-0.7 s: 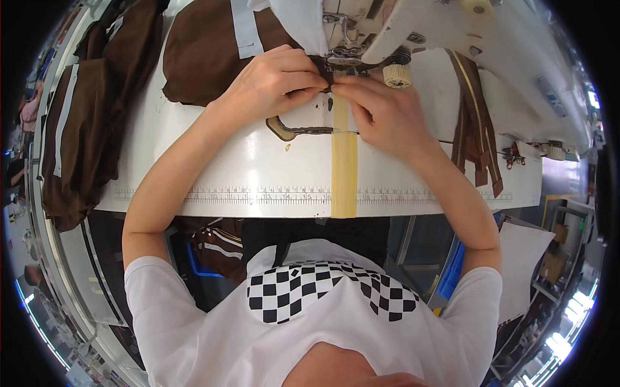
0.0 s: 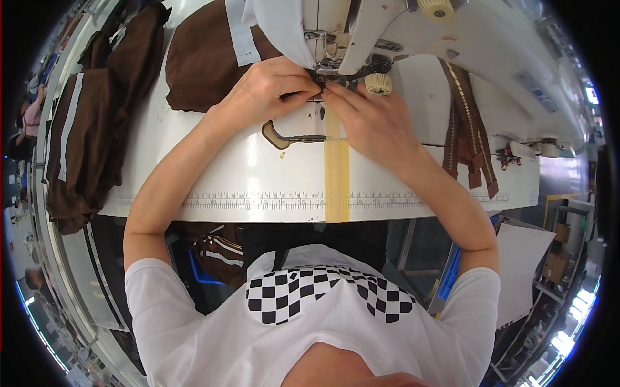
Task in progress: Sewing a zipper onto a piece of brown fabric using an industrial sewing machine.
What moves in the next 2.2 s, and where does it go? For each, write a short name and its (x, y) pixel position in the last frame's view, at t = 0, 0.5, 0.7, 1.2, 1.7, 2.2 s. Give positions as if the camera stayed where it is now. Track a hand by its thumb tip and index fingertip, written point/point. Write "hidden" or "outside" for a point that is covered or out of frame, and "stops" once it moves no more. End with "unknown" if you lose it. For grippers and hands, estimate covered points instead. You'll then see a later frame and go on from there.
brown fabric piece with grey stripes and zipper: (240, 55) (238, 54) (239, 55) (239, 52) (206, 100) (205, 152)
left hand: (305, 96)/(312, 89) (304, 90)/(310, 85) (307, 93)/(312, 86) (300, 91)/(312, 86) (259, 128)/(258, 120) (160, 140)/(143, 121)
right hand: (344, 110)/(333, 94) (346, 92)/(336, 89) (332, 96)/(332, 91) (331, 93)/(336, 90) (296, 139)/(289, 121) (252, 179)/(247, 175)

